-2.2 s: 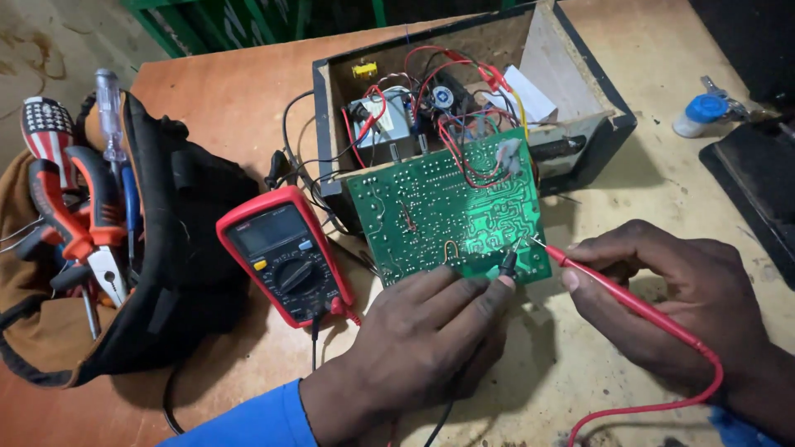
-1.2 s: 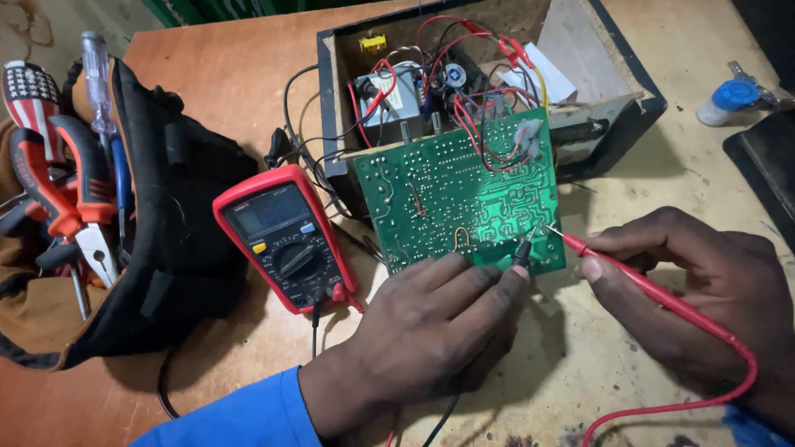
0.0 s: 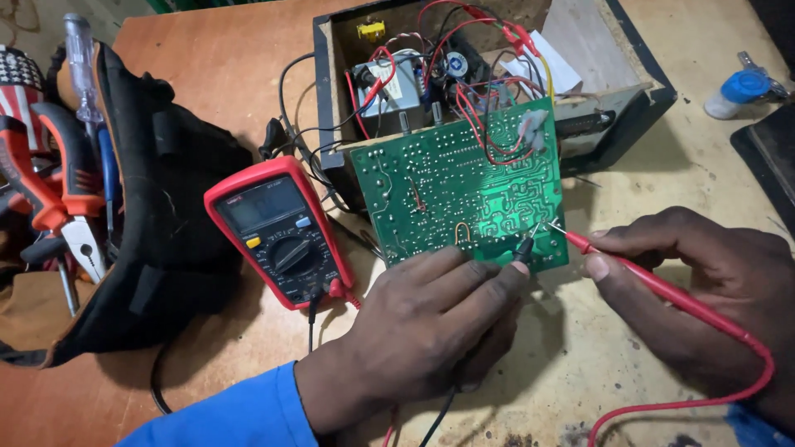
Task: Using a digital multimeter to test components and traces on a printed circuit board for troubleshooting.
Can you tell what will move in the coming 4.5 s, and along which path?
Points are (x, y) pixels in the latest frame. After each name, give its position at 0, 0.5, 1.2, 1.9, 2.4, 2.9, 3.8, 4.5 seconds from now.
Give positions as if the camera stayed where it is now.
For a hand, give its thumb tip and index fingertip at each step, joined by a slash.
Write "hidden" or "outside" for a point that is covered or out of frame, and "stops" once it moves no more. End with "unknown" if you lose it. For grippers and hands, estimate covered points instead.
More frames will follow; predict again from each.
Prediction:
red multimeter probe: (663, 289) (664, 282) (662, 283) (659, 293) (662, 282) (665, 282) (615, 315) (648, 270)
left hand: (511, 303)/(521, 269) (510, 306)/(521, 269) (509, 304)/(521, 267) (509, 302)/(521, 269) (509, 302)/(520, 266) (507, 301)/(519, 268) (513, 294)/(507, 282) (508, 305)/(508, 283)
right hand: (592, 257)/(597, 241) (594, 251)/(602, 231) (593, 252)/(600, 236) (590, 266)/(596, 253) (592, 253)/(601, 236) (596, 252)/(605, 235) (563, 289)/(567, 277) (592, 243)/(599, 221)

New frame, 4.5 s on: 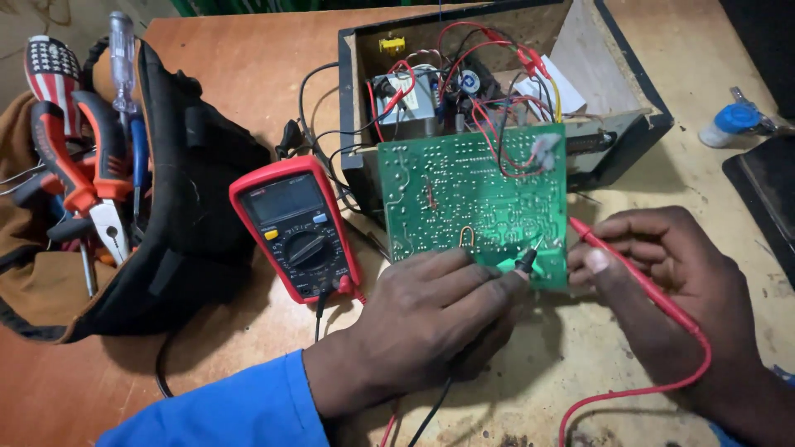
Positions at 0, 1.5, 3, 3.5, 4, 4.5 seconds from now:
red multimeter probe: (643, 282) (680, 287) (669, 285) stops
black multimeter probe: (525, 261) (478, 350) stops
left hand: (514, 305)/(514, 285) (506, 308)/(533, 284) (507, 297)/(528, 278) stops
right hand: (592, 254)/(599, 234) (615, 267)/(604, 257) (599, 266)/(601, 248) stops

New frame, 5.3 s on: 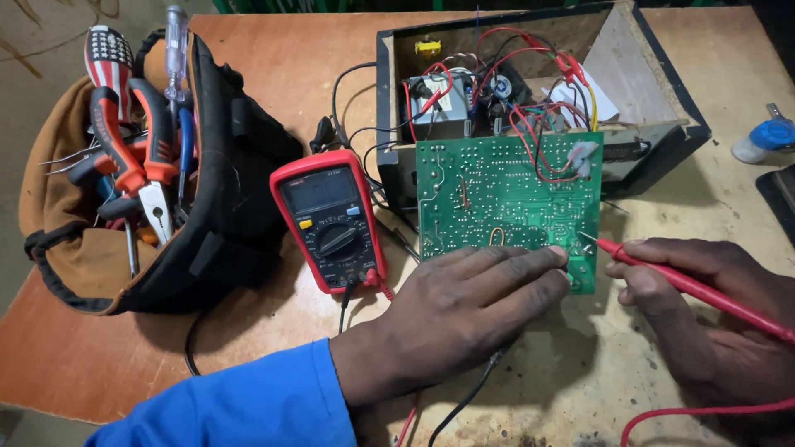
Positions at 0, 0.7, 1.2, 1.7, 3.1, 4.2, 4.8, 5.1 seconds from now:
red multimeter probe: (696, 288) (695, 289) (685, 282) (690, 291) (665, 295) (664, 296) (669, 292) (688, 292)
black multimeter probe: (503, 349) (507, 338) (507, 339) (496, 363) (492, 359) (491, 360) (493, 357) (486, 361)
left hand: (540, 298)/(560, 279) (534, 286)/(557, 269) (535, 287)/(558, 264) (534, 299)/(556, 277) (531, 290)/(542, 270) (529, 289)/(541, 270) (532, 287)/(542, 271) (530, 293)/(540, 277)
right hand: (642, 261)/(632, 244) (640, 266)/(630, 244) (635, 262)/(618, 251) (636, 273)/(626, 250) (628, 284)/(607, 250) (626, 283)/(606, 252) (627, 282)/(607, 256) (642, 276)/(613, 250)

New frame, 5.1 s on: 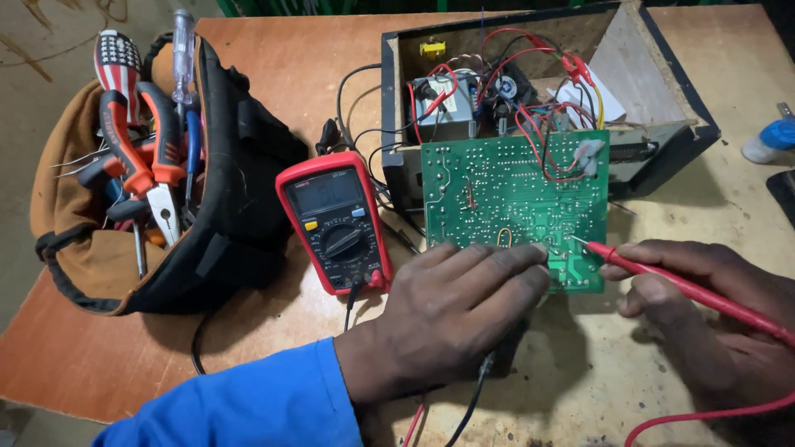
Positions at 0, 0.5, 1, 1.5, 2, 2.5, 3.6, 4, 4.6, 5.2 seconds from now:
red multimeter probe: (693, 292) (681, 291) (689, 291) (689, 294) (686, 294) (686, 298) (695, 296) (685, 294) (679, 294) (677, 296)
black multimeter probe: (488, 361) (495, 377) (487, 365) (487, 362) (489, 366) (504, 358) (486, 359) stops
left hand: (532, 293)/(542, 277) (540, 311)/(548, 291) (532, 301)/(541, 279) (530, 291)/(540, 272) (532, 294)/(539, 278) (533, 298)/(547, 285) (531, 296)/(554, 270) (537, 292)/(554, 272) (530, 295)/(550, 272) (528, 296)/(549, 272)
right hand: (646, 276)/(617, 250) (635, 273)/(606, 245) (644, 279)/(619, 251) (643, 277)/(612, 249) (640, 275)/(613, 250) (641, 284)/(617, 252) (649, 278)/(634, 253) (637, 273)/(621, 248) (631, 279)/(616, 248) (627, 281)/(613, 250)

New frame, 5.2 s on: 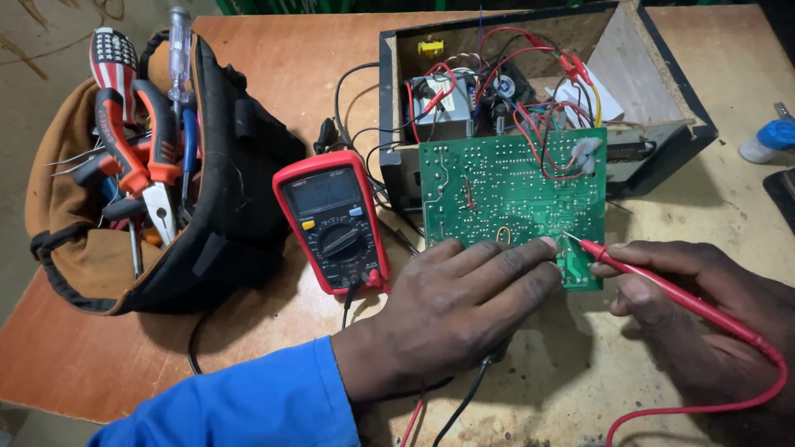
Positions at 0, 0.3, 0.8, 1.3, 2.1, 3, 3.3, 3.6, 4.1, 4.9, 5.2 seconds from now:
red multimeter probe: (678, 294) (672, 294) (700, 295) (689, 300) (695, 306) (697, 307) (684, 323) (678, 324) (676, 324) (664, 326) (657, 330)
black multimeter probe: (488, 359) (489, 359) (510, 349) (509, 345) (508, 359) (510, 356) (511, 361) (507, 362) stops
left hand: (531, 294)/(551, 270) (537, 293)/(553, 274) (539, 300)/(565, 277) (539, 298)/(558, 276) (557, 312)/(558, 287) (540, 308)/(556, 286) (535, 312)/(557, 288) (529, 305)/(554, 288) stops
right hand: (629, 279)/(614, 249) (626, 275)/(609, 248) (653, 271)/(638, 252) (637, 277)/(625, 256) (642, 280)/(623, 264) (645, 278)/(630, 263) (621, 293)/(624, 279) (617, 290)/(622, 280) (618, 294)/(621, 285) (612, 301)/(611, 289) (602, 308)/(607, 291)

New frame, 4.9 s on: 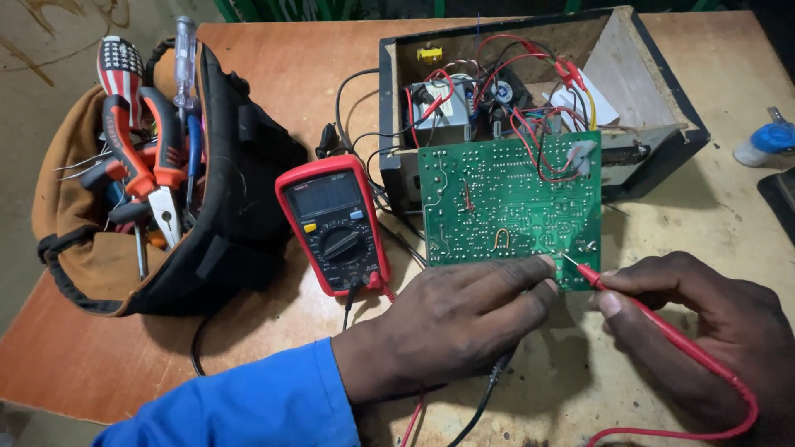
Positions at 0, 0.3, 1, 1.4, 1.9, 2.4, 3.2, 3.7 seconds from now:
right hand: (609, 301)/(609, 290) (599, 308)/(605, 292) (598, 307)/(602, 293) (595, 307)/(601, 291) (598, 307)/(602, 292) (599, 306)/(603, 291) (602, 296)/(596, 264) (602, 298)/(596, 265)

